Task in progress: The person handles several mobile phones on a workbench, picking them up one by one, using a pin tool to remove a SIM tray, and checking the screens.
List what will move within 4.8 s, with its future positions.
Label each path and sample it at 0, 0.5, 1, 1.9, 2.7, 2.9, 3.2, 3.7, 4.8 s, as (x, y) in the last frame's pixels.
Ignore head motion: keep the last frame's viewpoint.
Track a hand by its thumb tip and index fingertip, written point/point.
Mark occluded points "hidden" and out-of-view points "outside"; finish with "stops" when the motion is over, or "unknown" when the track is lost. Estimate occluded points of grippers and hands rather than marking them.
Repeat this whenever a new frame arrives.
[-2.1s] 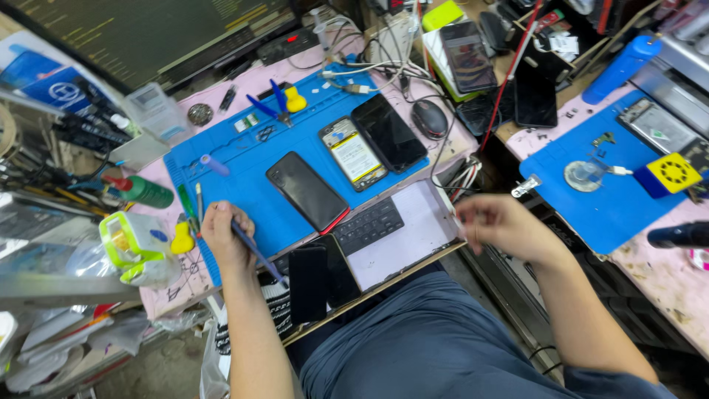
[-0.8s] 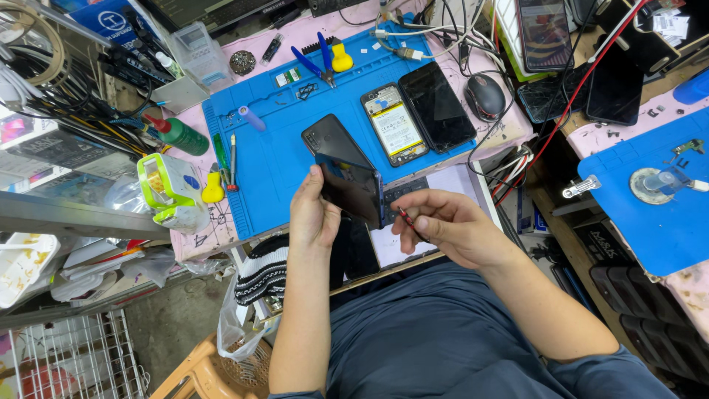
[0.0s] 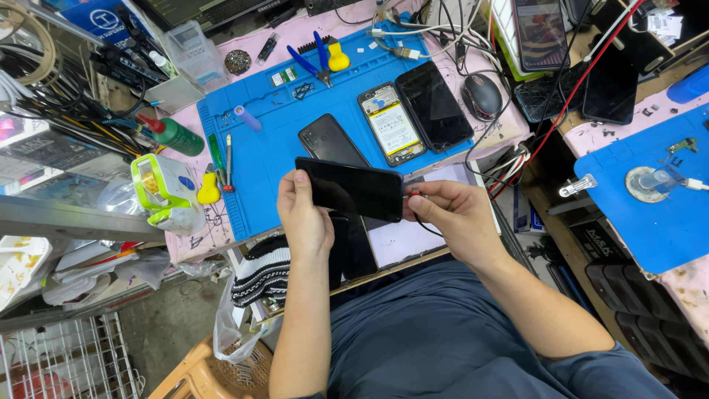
blue-edged phone with black screen: (349, 190) (349, 193) (378, 208) (397, 162) (405, 158) (414, 159) (408, 164) (408, 163) (433, 182)
black charging cable with red plug: (424, 226) (424, 223) (410, 258) (411, 243) (417, 244) (421, 244) (418, 246) (418, 246) (479, 244)
phone with dark grey back: (328, 142) (328, 142) (328, 142) (328, 142) (328, 142) (328, 142) (328, 142) (328, 142) (327, 185)
red phone: (363, 194) (363, 194) (363, 194) (363, 194) (363, 194) (363, 194) (363, 194) (363, 194) (340, 201)
left hand: (298, 173)/(307, 172) (300, 184)/(302, 184) (334, 178)/(341, 168) (289, 162)/(285, 155) (287, 161)/(285, 161) (288, 162)/(286, 161) (290, 161)/(286, 159) (290, 162)/(286, 159) (339, 160)/(293, 119)
right hand: (416, 199)/(408, 190) (412, 198)/(407, 191) (411, 219)/(397, 212) (426, 185)/(412, 169) (432, 181)/(419, 168) (441, 182)/(429, 171) (434, 184)/(420, 175) (435, 185)/(420, 174) (471, 198)/(457, 184)

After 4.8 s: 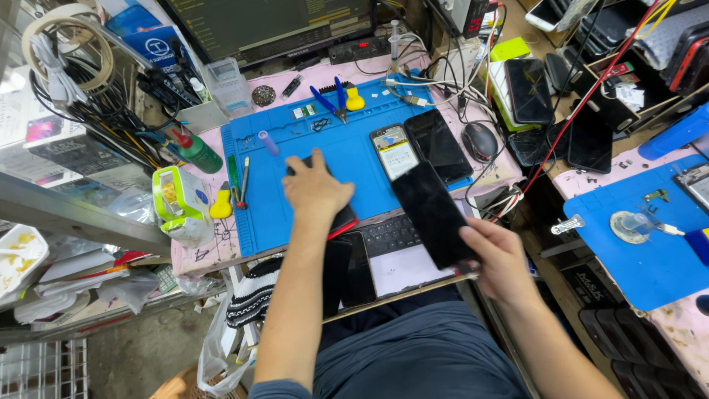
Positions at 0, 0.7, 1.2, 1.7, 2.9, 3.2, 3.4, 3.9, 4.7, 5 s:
blue-edged phone with black screen: (433, 215) (406, 171) (354, 185) stops
black charging cable with red plug: (473, 277) (423, 270) (389, 265) (394, 268) (402, 271) stops
phone with dark grey back: (336, 211) (286, 209) (283, 207) (281, 209) (274, 209) stops
red phone: (343, 228) (303, 238) (303, 242) (304, 243) (284, 251) stops
left hand: (348, 190)/(310, 150) (306, 199)/(269, 161) (303, 202)/(267, 165) (300, 203)/(266, 169) (353, 231)/(346, 208) (352, 226)/(347, 208) (351, 228)/(347, 209) (352, 226)/(347, 207) (362, 232)/(348, 208) (363, 232)/(348, 208)
right hand: (467, 231)/(454, 220) (458, 188)/(446, 177) (368, 202)/(364, 181) (367, 210)/(376, 185) (385, 221)/(380, 211) (384, 218)/(381, 210) (384, 219)/(380, 211) (384, 218)/(381, 210) (382, 227)/(381, 212) (382, 227)/(381, 212)

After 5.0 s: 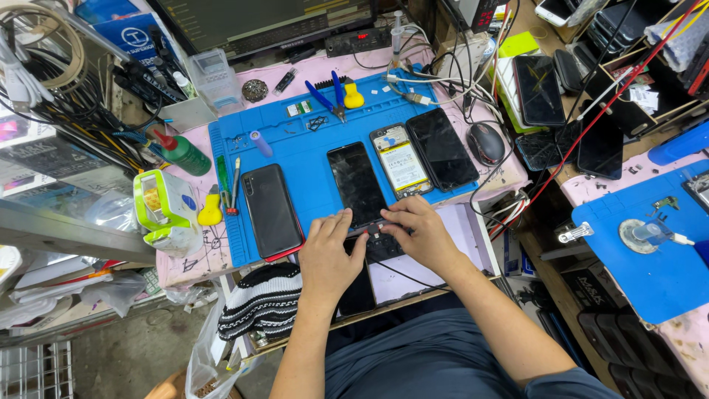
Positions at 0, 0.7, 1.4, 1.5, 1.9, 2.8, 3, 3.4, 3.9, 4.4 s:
backless phone with exposed battery: (401, 162) (401, 162) (401, 162) (401, 162) (401, 162) (403, 149) (424, 142) (420, 149) (456, 140) (446, 143)
right hand: (384, 229)/(383, 213) (424, 185)/(431, 165) (430, 174)/(453, 141) (431, 173)/(454, 142) (433, 173)/(455, 145) (407, 179)/(419, 179) (454, 144)/(439, 151) (453, 160)/(442, 155) (491, 147)/(480, 150) (446, 163)/(476, 142)

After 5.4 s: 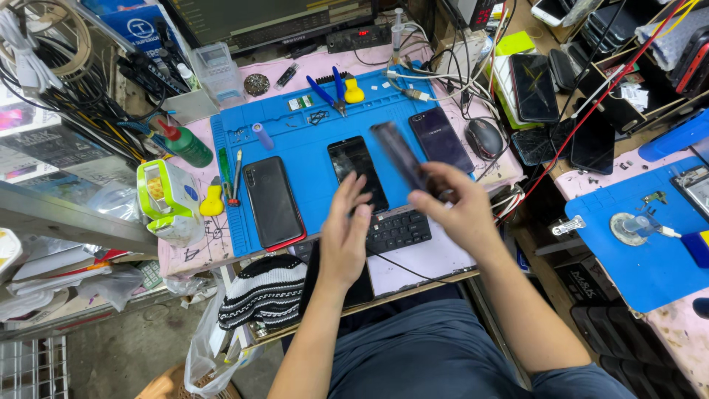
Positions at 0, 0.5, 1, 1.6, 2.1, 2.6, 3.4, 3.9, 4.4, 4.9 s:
backless phone with exposed battery: (403, 158) (421, 147) (440, 137) (439, 137) (448, 136) (453, 140) stops
large black phone with scratched screen: (399, 164) (351, 208) (324, 221) (307, 233) (299, 243) (311, 238) (378, 291) (428, 194) (411, 144) (407, 140)
left hand: (363, 206)/(354, 178) (312, 202)/(352, 175) (286, 216)/(330, 185) (276, 227)/(314, 193) (273, 231)/(312, 196) (288, 220)/(331, 209) (401, 210)/(375, 162) (270, 198)/(251, 177) (277, 209)/(264, 195) (280, 211)/(266, 194)
right hand: (412, 200)/(422, 169) (414, 178)/(439, 147) (426, 165)/(456, 137) (428, 166)/(457, 135) (436, 162)/(465, 136) (427, 172)/(447, 143) (389, 241)/(352, 238) (456, 180)/(406, 173) (441, 137)/(396, 132) (432, 135)/(389, 136)

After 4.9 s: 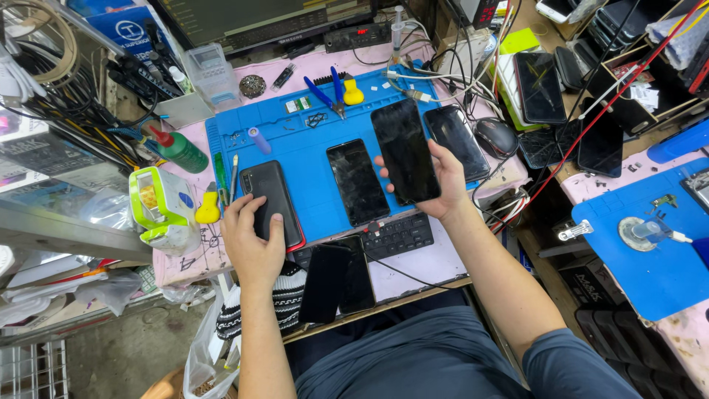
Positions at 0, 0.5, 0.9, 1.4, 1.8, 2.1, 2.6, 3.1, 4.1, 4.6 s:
phone with dark grey back: (270, 204) (262, 206) (257, 203) (272, 214) (282, 212) (284, 211) (289, 207) (286, 211) (286, 213) (291, 227)
left hand: (277, 218)/(263, 200) (302, 212)/(252, 194) (287, 213)/(239, 188) (266, 233)/(267, 184) (296, 230)/(275, 184) (306, 232)/(279, 187) (307, 232)/(282, 187) (301, 225)/(278, 191) (296, 227)/(279, 197) (276, 228)/(278, 196)
right hand: (431, 138)/(388, 140) (419, 135)/(380, 139) stops

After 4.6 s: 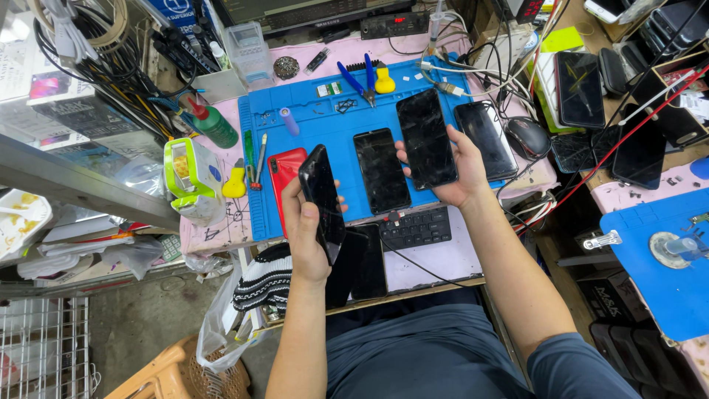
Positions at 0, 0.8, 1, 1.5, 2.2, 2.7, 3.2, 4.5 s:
phone with dark grey back: (321, 203) (300, 230) (305, 231) (326, 235) (293, 234) (246, 224) (286, 193) (310, 196)
red phone: (286, 181) (286, 181) (286, 181) (286, 181) (286, 181) (286, 181) (286, 181) (318, 184)
left hand: (306, 203)/(308, 173) (295, 203)/(321, 213) (301, 202)/(326, 214) (305, 201)/(338, 210) (238, 239)/(301, 203) (203, 219)/(255, 195) (318, 200)/(255, 170) (338, 212)/(280, 166)

